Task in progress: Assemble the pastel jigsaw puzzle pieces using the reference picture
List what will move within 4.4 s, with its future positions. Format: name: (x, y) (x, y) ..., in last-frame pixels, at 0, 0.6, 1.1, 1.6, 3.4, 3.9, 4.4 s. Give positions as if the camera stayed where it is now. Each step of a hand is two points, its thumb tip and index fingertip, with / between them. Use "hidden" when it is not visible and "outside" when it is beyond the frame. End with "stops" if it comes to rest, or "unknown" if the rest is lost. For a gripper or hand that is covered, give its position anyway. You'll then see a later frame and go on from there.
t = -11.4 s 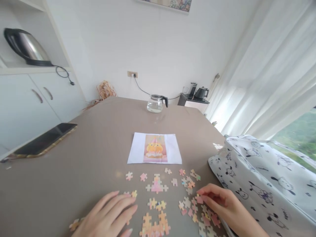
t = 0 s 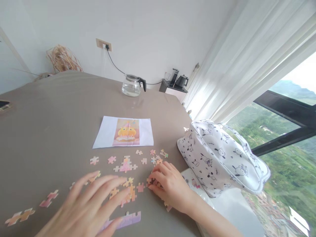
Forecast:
pink jigsaw piece: (141, 188) (142, 189) (143, 198) (82, 226) (89, 209) stops
right hand: (151, 185)/(151, 182) (153, 185)/(153, 181) (152, 186)/(152, 182) (152, 186)/(149, 186) (135, 220)/(138, 218) (137, 219)/(139, 216) (137, 216)/(140, 214)

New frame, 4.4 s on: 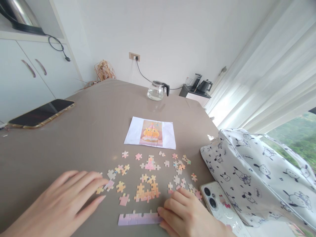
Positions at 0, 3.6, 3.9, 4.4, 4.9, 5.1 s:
pink jigsaw piece: (138, 157) (138, 157) (138, 157) (135, 163) (120, 187) (119, 188)
lilac jigsaw piece: (109, 185) (117, 192) stops

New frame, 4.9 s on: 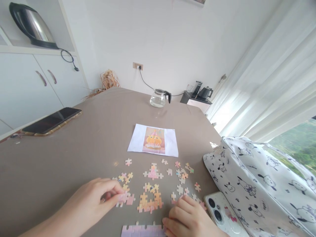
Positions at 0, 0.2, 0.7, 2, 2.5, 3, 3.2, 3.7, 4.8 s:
pink jigsaw piece: (130, 199) (130, 199) (130, 199) (130, 199) (127, 198) (120, 199) (122, 200) stops
pink jigsaw piece: (123, 196) (123, 197) (122, 198) (130, 198) (135, 197) (131, 199) stops
lilac jigsaw piece: (120, 203) (120, 203) (120, 203) (118, 199) (119, 199) (112, 198) (113, 199) (113, 199) hidden
left hand: (124, 194)/(121, 202) (123, 195)/(120, 202) (121, 195)/(117, 202) (121, 200)/(123, 198) (123, 199)/(124, 199) (118, 200)/(120, 198) (117, 200)/(120, 200) (120, 202)/(121, 201) (120, 202)/(122, 203)
right hand: (164, 224)/(166, 225) (164, 224)/(166, 226) (165, 225)/(165, 227) (132, 197)/(137, 201) (140, 195)/(140, 197) (135, 197)/(136, 201) (135, 197)/(135, 200) (133, 200)/(136, 202) (133, 199)/(136, 202)

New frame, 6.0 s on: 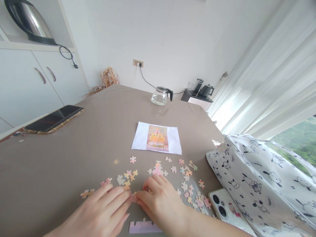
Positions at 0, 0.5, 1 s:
left hand: (127, 212)/(133, 204) (128, 214)/(135, 201) (130, 222)/(132, 205)
right hand: (138, 195)/(142, 202) (139, 196)/(144, 201) (138, 204)/(145, 209)

